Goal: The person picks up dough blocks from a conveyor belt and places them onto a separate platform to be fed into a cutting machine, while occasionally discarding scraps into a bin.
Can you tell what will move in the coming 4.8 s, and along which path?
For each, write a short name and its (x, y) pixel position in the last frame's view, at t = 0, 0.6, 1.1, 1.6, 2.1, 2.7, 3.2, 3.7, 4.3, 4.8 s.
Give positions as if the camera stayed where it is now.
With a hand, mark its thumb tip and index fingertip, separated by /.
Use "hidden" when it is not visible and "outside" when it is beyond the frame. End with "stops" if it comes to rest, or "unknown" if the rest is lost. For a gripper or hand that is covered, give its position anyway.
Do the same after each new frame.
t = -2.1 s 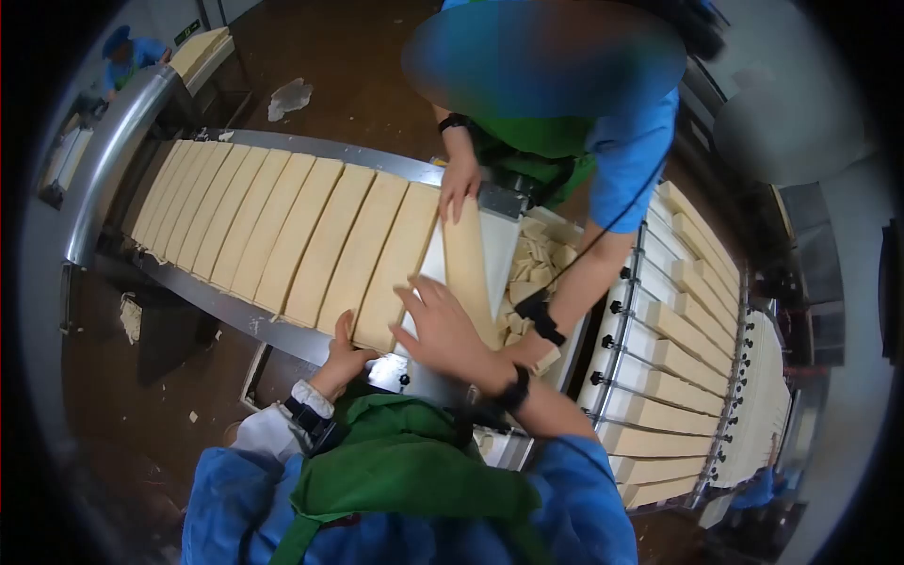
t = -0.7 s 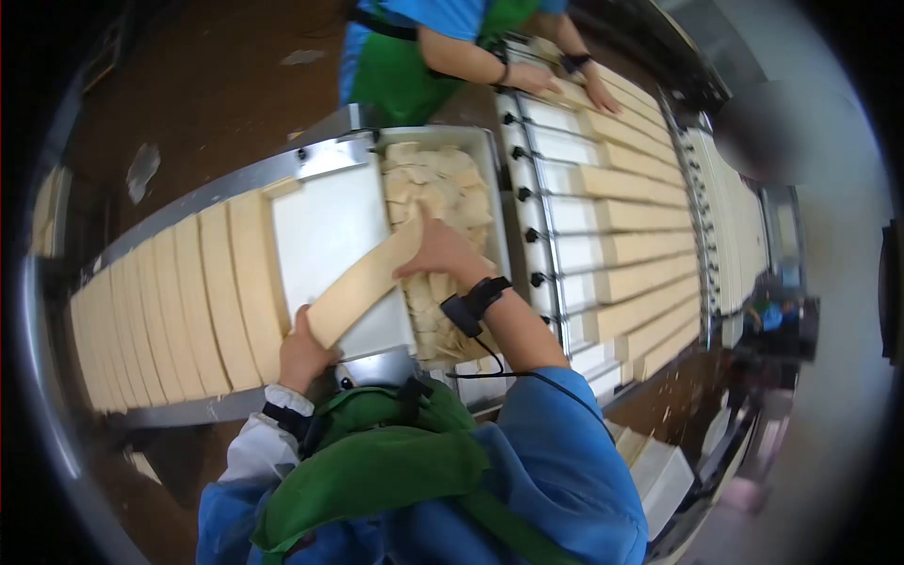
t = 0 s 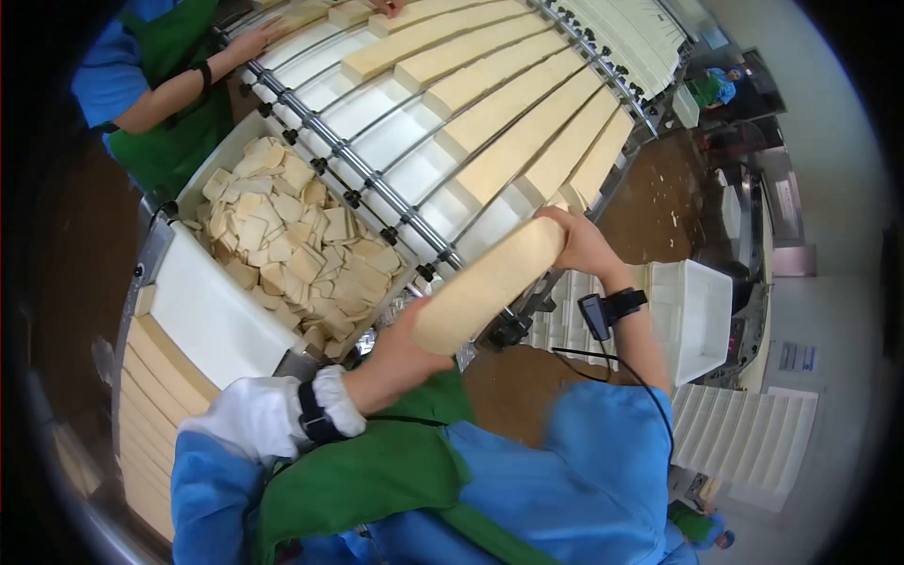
long dough block: (489, 285) (529, 275) (544, 252) (562, 233) (556, 212) stops
long dough block: (158, 393) (158, 393) (158, 393) (158, 393) (158, 393) (158, 393) (158, 393) (158, 393) (198, 371) (196, 356)
dough scrap: hidden hidden hidden (505, 288) hidden hidden (328, 296) hidden hidden hidden
left hand: (446, 355)/(427, 297) (517, 351)/(500, 306) (528, 312)/(505, 274) (511, 300)/(493, 278) (522, 289)/(495, 275) (502, 292)/(495, 273) (348, 308)/(332, 289) (255, 408)/(233, 400) (237, 436)/(218, 420) (232, 416)/(215, 401)
right hand: (546, 258)/(537, 217) (538, 210)/(556, 216) (559, 205)/(579, 194) (527, 286)/(514, 273) (520, 286)/(508, 272) (519, 294)/(507, 289) (512, 306)/(503, 290) (324, 342)/(302, 329) (152, 357)/(135, 334) (146, 332)/(142, 307)

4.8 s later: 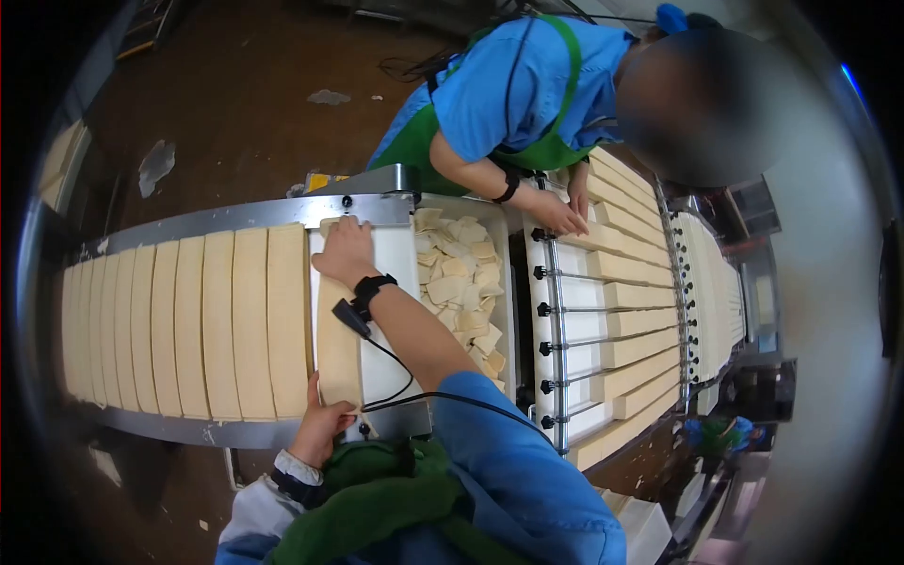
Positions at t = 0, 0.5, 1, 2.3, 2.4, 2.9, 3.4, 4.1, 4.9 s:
long dough block: (336, 325) (411, 344) (555, 308) (599, 295) (617, 300) stops
long dough block: (251, 323) (251, 323) (251, 323) (251, 323) (251, 323) (251, 323) (251, 323) (251, 323) (326, 329)
short dough piece: hidden hidden hidden (574, 281) (577, 287) (595, 392) (594, 388) hidden hidden
left hand: (349, 407)/(321, 374) (370, 391)/(348, 348) (512, 332)/(514, 286) (553, 292)/(549, 271) (547, 288)/(538, 264) (480, 349)/(470, 332) (493, 381)/(490, 365) (343, 417)/(297, 392) (350, 410)/(304, 373)
right hand: (320, 256)/(334, 235) (454, 341)/(455, 297) (591, 313)/(595, 286) (565, 288)/(590, 272) (575, 292)/(593, 276) (589, 404)/(608, 382) (580, 393)/(614, 386) (336, 344)/(331, 300) (301, 258)/(311, 233)

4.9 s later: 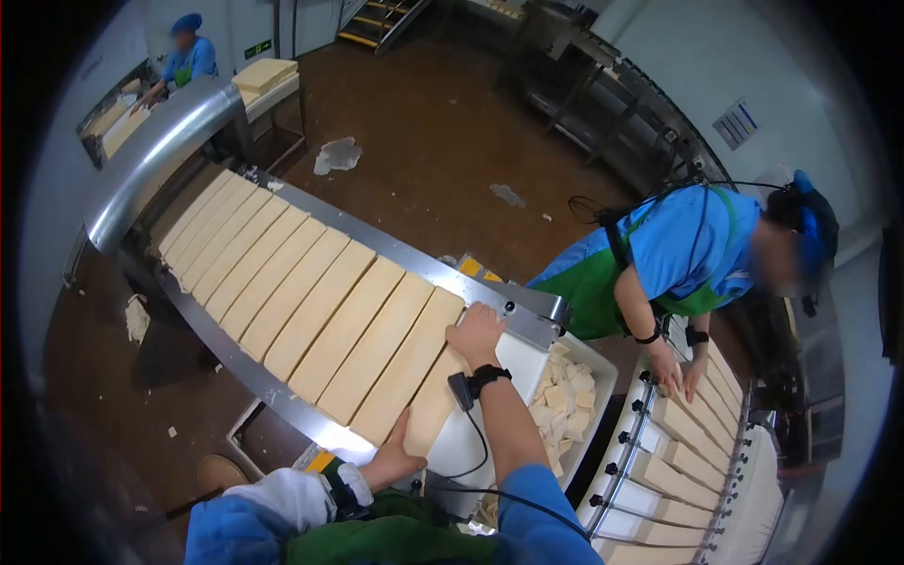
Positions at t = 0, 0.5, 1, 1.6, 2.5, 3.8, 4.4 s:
long dough block: (439, 391) (495, 425) (604, 497) (641, 500) (659, 507) stops
long dough block: (374, 347) (374, 347) (374, 347) (374, 347) hidden (411, 379) (450, 397)
left hand: (425, 462)/(403, 412) (444, 452)/(439, 409) (560, 497)/(580, 468) (635, 504)/(643, 470) (597, 485)/(620, 462) (380, 445)/(374, 409) (420, 454)/(406, 411)
right hand: (458, 327)/(474, 313) (525, 440)/(555, 390) (633, 514)/(648, 495) (646, 511)/(676, 495) (627, 498)/(629, 485) (429, 326)/(446, 303) (479, 346)/(507, 331)

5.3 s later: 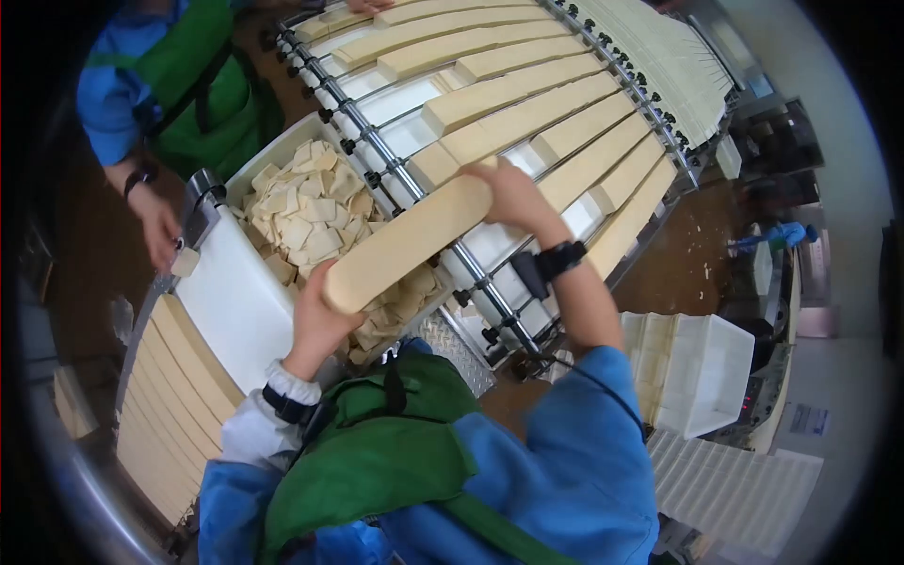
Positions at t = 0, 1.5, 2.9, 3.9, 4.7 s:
long dough block: (410, 242) (521, 168) stops
long dough block: (175, 384) (175, 384) (175, 384) (216, 361) (228, 344)
short dough piece: hidden (471, 202) (533, 199) hidden hidden
dough scrap: hidden (422, 221) (348, 277) hidden hidden
left hand: (365, 310)/(337, 262) (413, 228)/(396, 194) (336, 289)/(314, 263) (250, 419)/(225, 414) (257, 402)/(222, 382)
right hand: (478, 209)/(461, 171) (463, 218)/(480, 193) (513, 212)/(555, 185) (172, 339)/(158, 316) (191, 285)/(194, 250)

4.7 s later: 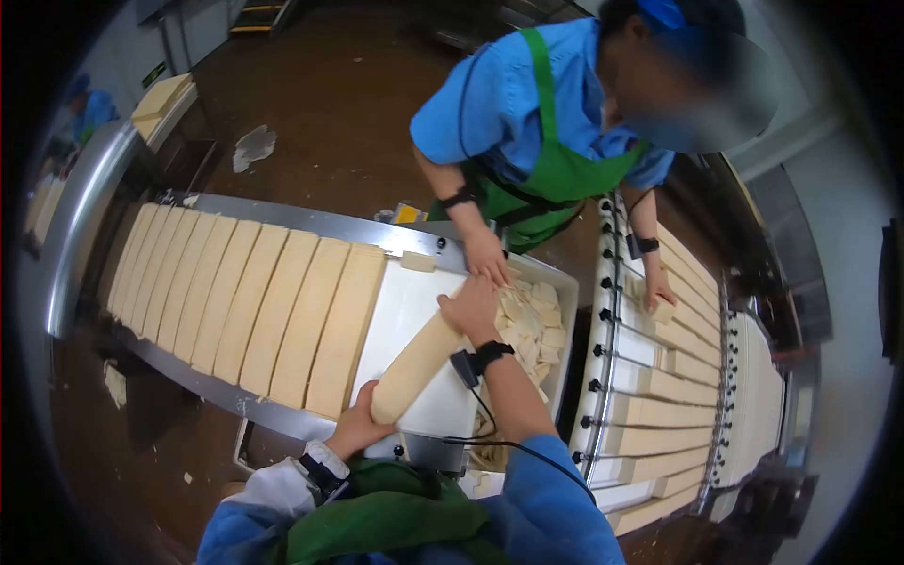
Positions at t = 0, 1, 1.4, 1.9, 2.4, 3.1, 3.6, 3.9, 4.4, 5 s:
long dough block: (418, 367) (608, 508) (623, 502) (635, 497) (646, 494) stops
long dough block: (309, 322) (309, 322) (309, 322) (309, 322) (309, 322) (309, 322) (356, 354) (356, 348) (427, 362) (506, 418)
dough scrap: hidden hidden hidden (602, 498) (585, 425) hidden hidden hidden hidden hidden
left hand: (394, 428)/(374, 378) (586, 531)/(595, 499) (606, 523)/(612, 497) (606, 503)/(613, 486) (559, 447)/(557, 418) (341, 431)/(326, 404) (334, 425)/(324, 390) (349, 420)/(327, 385) (383, 418)/(367, 370) (437, 418)/(443, 382)
right hand: (443, 296)/(471, 281) (632, 516)/(643, 492) (653, 504)/(669, 487) (624, 508)/(638, 495) (618, 492)/(648, 474) (372, 440)/(364, 402) (346, 288)/(369, 260) (360, 273)/(376, 257) (464, 320)/(500, 308) (547, 436)/(556, 412)

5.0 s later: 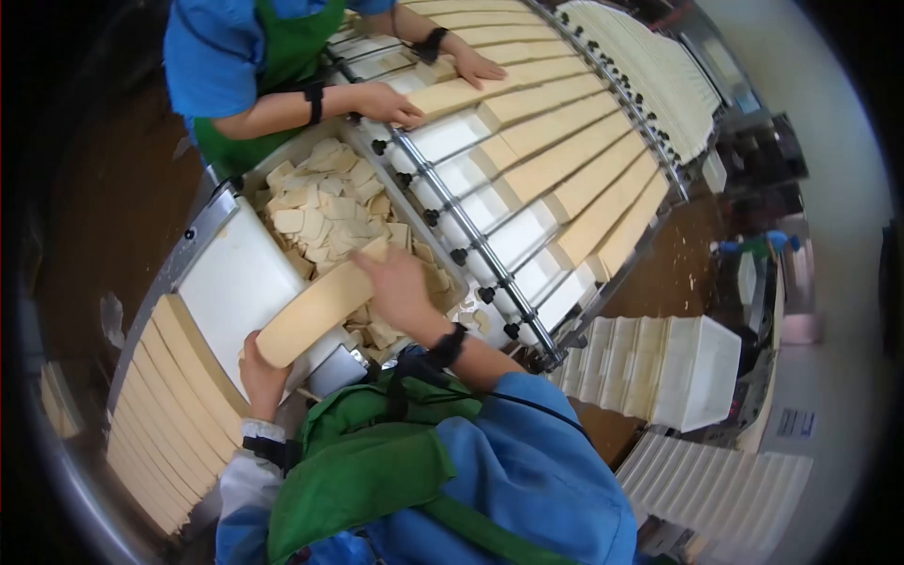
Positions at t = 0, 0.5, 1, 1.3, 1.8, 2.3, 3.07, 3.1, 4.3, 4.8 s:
long dough block: (319, 307) (505, 269) (539, 244) (545, 237) (524, 184) stops
long dough block: (177, 384) (177, 384) (177, 384) (177, 384) (177, 384) (177, 384) (177, 384) (177, 384) (212, 357) (269, 341)
short dough piece: hidden hidden hidden (498, 259) (504, 254) (553, 269) hidden hidden hidden hidden
dough scrap: hidden hidden hidden (461, 278) (479, 275) hidden hidden hidden hidden hidden
left hand: (289, 359)/(260, 332) (484, 333)/(464, 282) (505, 278)/(472, 241) (478, 278)/(444, 257) (481, 282)/(476, 245) (385, 276)/(358, 240) (301, 360)/(274, 342) (297, 366)/(271, 350) (253, 414)/(229, 403) (272, 398)/(235, 370)
right hand: (377, 281)/(354, 254) (538, 244)/(527, 216) (534, 264)/(541, 248) (516, 266)/(530, 256) (493, 275)/(520, 224) (549, 284)/(571, 244) (452, 267)/(465, 213) (425, 272)/(428, 216) (173, 321)/(174, 290) (298, 315)/(270, 279)

